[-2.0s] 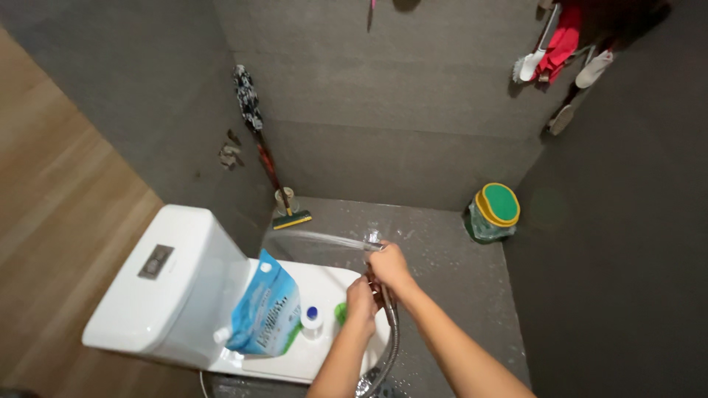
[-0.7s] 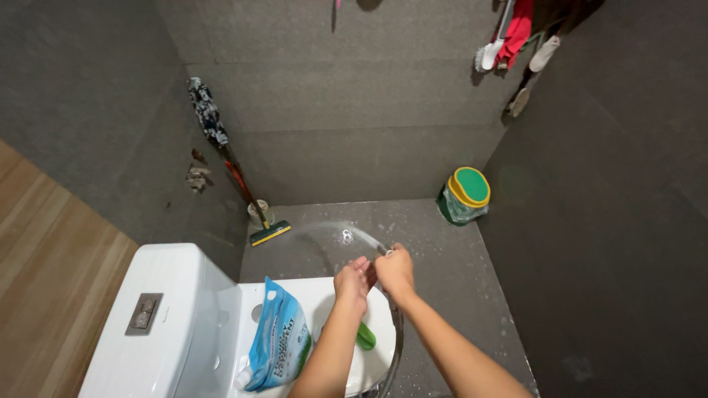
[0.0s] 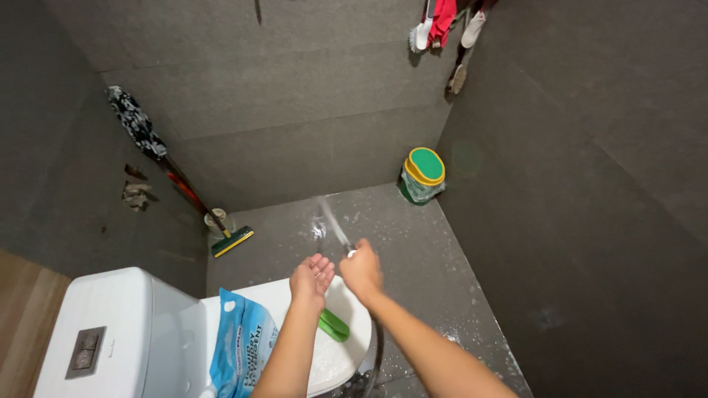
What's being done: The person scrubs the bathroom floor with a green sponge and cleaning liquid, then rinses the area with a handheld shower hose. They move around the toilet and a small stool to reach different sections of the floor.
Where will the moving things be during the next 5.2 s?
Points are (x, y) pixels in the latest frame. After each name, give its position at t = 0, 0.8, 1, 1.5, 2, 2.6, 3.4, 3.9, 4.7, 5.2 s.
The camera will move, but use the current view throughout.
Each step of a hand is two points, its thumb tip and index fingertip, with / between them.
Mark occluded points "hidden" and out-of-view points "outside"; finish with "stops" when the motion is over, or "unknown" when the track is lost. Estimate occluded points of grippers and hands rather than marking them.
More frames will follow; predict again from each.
chrome handheld sprayer with hose: (355, 261) (335, 286) (308, 286) (276, 294) (290, 288) (317, 267) (277, 285) (220, 286) (243, 256) (250, 252)
left hand: (312, 260)/(321, 257) (322, 277)/(341, 301) (293, 280)/(316, 293) (260, 288)/(283, 280) (276, 277)/(305, 292) (300, 254)/(327, 258) (264, 274)/(293, 291) (202, 276)/(236, 281) (174, 308)/(182, 304) (181, 297)/(187, 295)
right hand: (348, 257)/(356, 248) (314, 255)/(327, 270) (298, 268)/(294, 287) (266, 280)/(263, 287) (280, 272)/(279, 281) (306, 248)/(303, 257) (267, 271)/(261, 274) (207, 275)/(203, 277) (238, 233)/(230, 250) (237, 233)/(242, 250)

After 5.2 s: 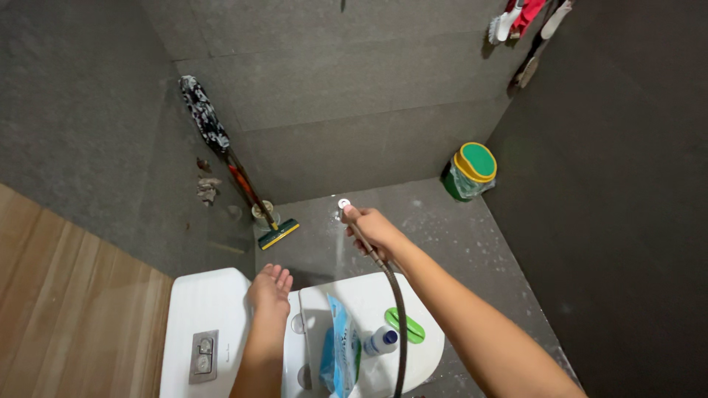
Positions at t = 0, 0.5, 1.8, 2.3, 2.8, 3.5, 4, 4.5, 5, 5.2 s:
chrome handheld sprayer with hose: (355, 227) (363, 224) (310, 252) (340, 238) (397, 226) (408, 224) (423, 221) (418, 218) (380, 224) (377, 222)
left hand: (269, 267)/(271, 265) (280, 260)/(282, 258) (294, 259)/(302, 252) (307, 253)/(313, 252) (348, 236)/(352, 235) (359, 231)/(363, 230) (363, 229)/(366, 229) (363, 226)/(366, 225) stops
right hand: (346, 208)/(343, 224) (351, 205)/(351, 219) (303, 241)/(314, 237) (330, 231)/(338, 228) (388, 218)/(395, 219) (398, 215)/(403, 216) (414, 213)/(420, 216) (407, 207)/(415, 210) (382, 212)/(383, 220) (380, 212)/(383, 216)

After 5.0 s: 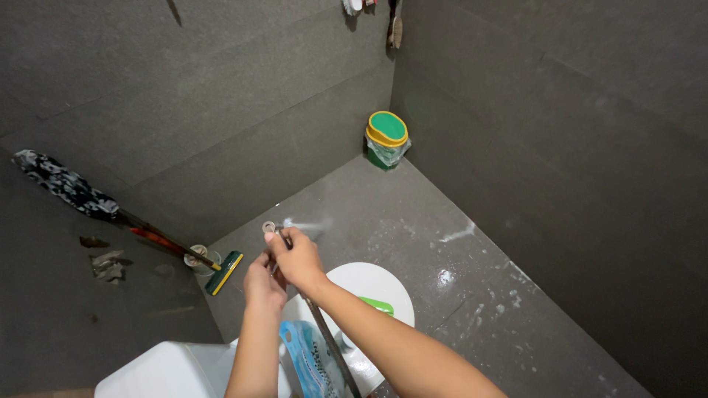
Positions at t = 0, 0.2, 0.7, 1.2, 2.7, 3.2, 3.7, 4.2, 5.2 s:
chrome handheld sprayer with hose: (280, 245) (275, 245) (274, 251) (307, 237) (389, 214) (422, 226) (419, 246) (398, 256) (408, 249)
left hand: (263, 253)/(274, 245) (264, 254)/(275, 247) (264, 250)/(275, 249) (271, 254)/(276, 250) (329, 226)/(332, 225) (354, 230)/(357, 229) (377, 249)/(383, 247) (386, 247)/(399, 262) (394, 236)/(406, 248)
right hand: (269, 237)/(277, 242) (264, 239)/(273, 239) (265, 240)/(268, 255) (294, 230)/(306, 237) (377, 203)/(386, 207) (412, 213)/(417, 220) (415, 229)/(413, 228) (400, 241)/(390, 248) (414, 242)/(408, 242)

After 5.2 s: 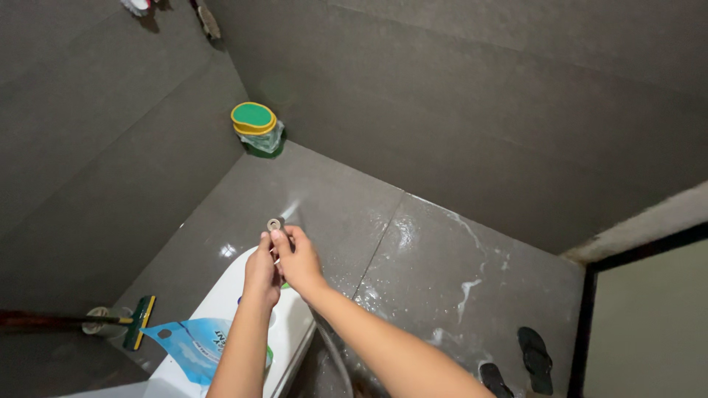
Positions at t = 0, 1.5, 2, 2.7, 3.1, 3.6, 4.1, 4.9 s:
chrome handheld sprayer with hose: (280, 241) (291, 243) (319, 235) (346, 228) (324, 232) (220, 276) (173, 240) (107, 253)
left hand: (266, 233)/(283, 240) (273, 237)/(292, 237) (294, 234)/(304, 230) (318, 223)/(335, 228) (289, 225)/(313, 224) (165, 227)/(175, 208) (136, 223)/(151, 209) outside/(15, 276)
right hand: (276, 234)/(276, 235) (286, 241)/(286, 239) (312, 233)/(317, 228) (335, 224)/(346, 225) (324, 220)/(317, 223) (216, 250)/(205, 266) (175, 205)/(149, 212) (105, 229)/(89, 220)

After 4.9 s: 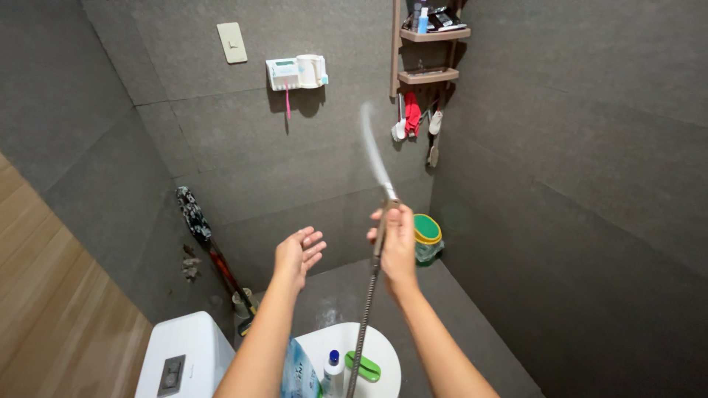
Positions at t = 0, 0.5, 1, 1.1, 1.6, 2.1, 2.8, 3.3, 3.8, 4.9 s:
chrome handheld sprayer with hose: (384, 224) (300, 225) (239, 215) (231, 211) (241, 171) (195, 192) outside outside (16, 362) (181, 270)
left hand: (302, 233)/(313, 230) (255, 222)/(271, 217) (221, 209)/(240, 206) (219, 203)/(239, 200) (202, 180)/(220, 177) (126, 200)/(148, 195) outside outside outside (64, 323)/(107, 297)
right hand: (394, 212)/(384, 208) (316, 208)/(293, 206) (250, 190)/(230, 196) (239, 185)/(220, 191) (268, 143)/(235, 139) (204, 166)/(179, 168) outside outside outside (165, 274)/(159, 263)

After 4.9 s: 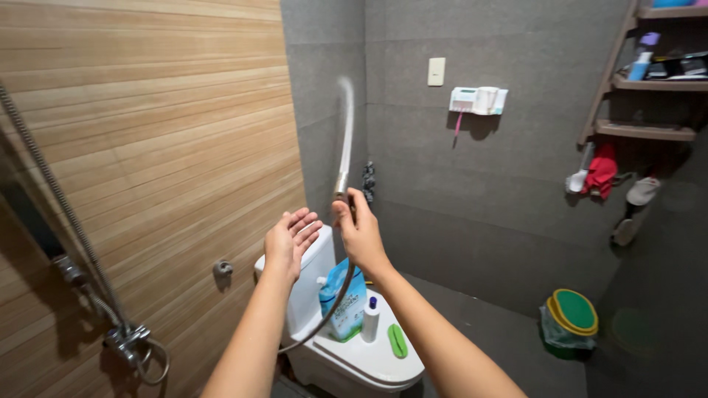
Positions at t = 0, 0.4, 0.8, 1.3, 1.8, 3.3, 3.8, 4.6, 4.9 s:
chrome handheld sprayer with hose: (346, 208) (387, 245) (417, 248) (432, 275) (457, 282) (518, 256) (529, 252) (501, 296) (496, 300)
left hand: (285, 214)/(306, 213) (332, 221)/(350, 222) (386, 239)/(399, 244) (417, 268)/(424, 273) (450, 275)/(454, 279) (515, 246)/(519, 260) (533, 243)/(544, 255) (502, 289)/(499, 299) (484, 289)/(490, 301)
right hand: (338, 204)/(338, 199) (381, 237)/(379, 239) (410, 239)/(414, 239) (431, 262)/(430, 266) (459, 267)/(458, 274) (508, 241)/(518, 247) (514, 235)/(530, 240) (507, 284)/(504, 293) (507, 289)/(498, 294)

